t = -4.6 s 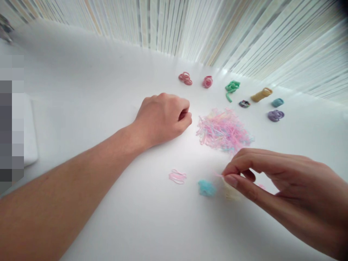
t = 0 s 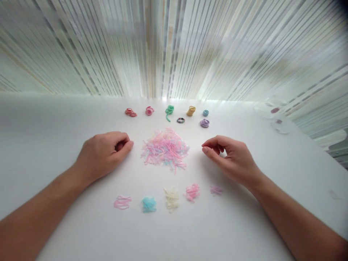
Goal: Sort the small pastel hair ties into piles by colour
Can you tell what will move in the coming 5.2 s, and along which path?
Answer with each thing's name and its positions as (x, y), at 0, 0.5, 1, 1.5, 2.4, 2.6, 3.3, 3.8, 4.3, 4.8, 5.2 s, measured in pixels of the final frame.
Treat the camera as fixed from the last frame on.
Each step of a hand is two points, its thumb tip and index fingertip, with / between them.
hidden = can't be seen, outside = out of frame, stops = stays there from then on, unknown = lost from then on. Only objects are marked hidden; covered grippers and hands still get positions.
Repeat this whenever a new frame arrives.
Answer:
pale lavender small hair tie: hidden hidden (185, 151) (192, 153) (197, 155) (199, 157) (211, 158) (218, 181) (218, 187) hidden hidden
right hand: (205, 149)/(204, 151) (195, 150)/(193, 150) (192, 150)/(190, 152) (200, 154)/(199, 155) (205, 156)/(206, 158) (206, 157)/(207, 159) (214, 163)/(218, 164) (222, 179)/(225, 180) (225, 185)/(222, 188) (218, 169)/(219, 172) (202, 157)/(202, 158)

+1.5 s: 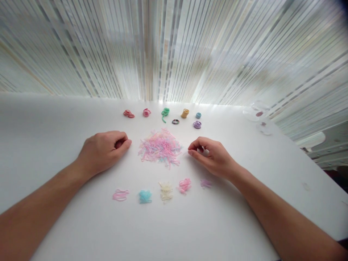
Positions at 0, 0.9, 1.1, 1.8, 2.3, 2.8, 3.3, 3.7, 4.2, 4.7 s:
pale lavender small hair tie: (185, 151) (189, 153) (191, 154) (201, 155) (207, 175) (207, 181) hidden hidden hidden hidden
right hand: (192, 151)/(191, 153) (196, 153)/(197, 155) (197, 154)/(198, 156) (203, 158)/(207, 160) (210, 173)/(213, 174) (213, 179)/(211, 181) (207, 165)/(209, 167) (194, 154)/(194, 155) (184, 161)/(180, 158) (182, 163)/(179, 163)

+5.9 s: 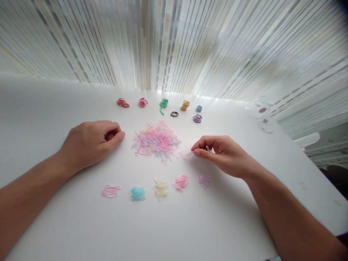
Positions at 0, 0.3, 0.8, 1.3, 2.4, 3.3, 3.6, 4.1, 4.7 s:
pinkish purple small hair tie: (190, 154) (189, 153) (196, 155) (195, 157) (205, 178) (205, 177) (203, 175) (200, 173) (188, 167)
right hand: (192, 152)/(192, 156) (194, 153)/(193, 155) (199, 155)/(198, 157) (200, 156)/(199, 158) (210, 174)/(206, 178) (210, 175)/(207, 177) (207, 173)/(206, 176) (203, 175)/(203, 177) (189, 166)/(191, 170)

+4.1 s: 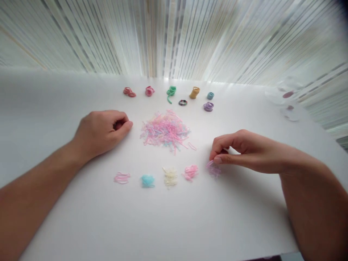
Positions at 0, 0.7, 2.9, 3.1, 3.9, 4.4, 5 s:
pinkish purple small hair tie: (210, 163) (196, 157) (202, 139) (205, 138) (206, 145) stops
right hand: (214, 165)/(213, 167) (199, 156)/(200, 160) (207, 144)/(211, 143) (207, 144)/(211, 140) (207, 146)/(210, 142) (209, 146)/(210, 143) (212, 151)/(209, 146)

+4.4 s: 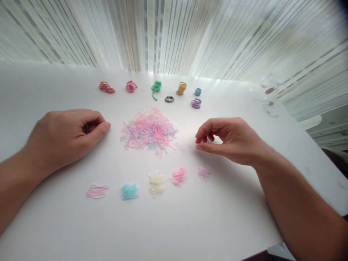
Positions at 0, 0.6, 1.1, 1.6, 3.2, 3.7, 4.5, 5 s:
pinkish purple small hair tie: (194, 147) (194, 147) (192, 148) (193, 147) (207, 170) hidden hidden hidden
right hand: (198, 147)/(199, 143) (201, 152)/(199, 147) (197, 149)/(198, 151) (198, 155)/(199, 152) (211, 169)/(211, 175) (204, 134)/(206, 137) (187, 145)/(187, 143) (186, 147)/(187, 152)

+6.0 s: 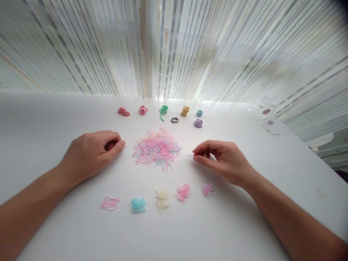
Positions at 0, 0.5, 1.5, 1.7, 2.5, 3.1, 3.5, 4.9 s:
light pink small hair tie: (190, 155) (189, 162) (191, 164) (193, 165) (190, 179) (189, 179) (160, 187) (110, 210)
left hand: (123, 143)/(115, 150) (123, 143)/(116, 148) (123, 143)/(115, 148) (122, 143)/(115, 148) (123, 145)/(118, 151) (123, 144)/(118, 149) (124, 144)/(120, 152) (124, 145)/(124, 151)
right hand: (194, 157)/(194, 157) (195, 164)/(194, 165) (198, 162)/(199, 165) (198, 165)/(199, 168) (194, 180)/(199, 185) (194, 177)/(198, 184) (165, 187)/(171, 195) (124, 204)/(128, 212)

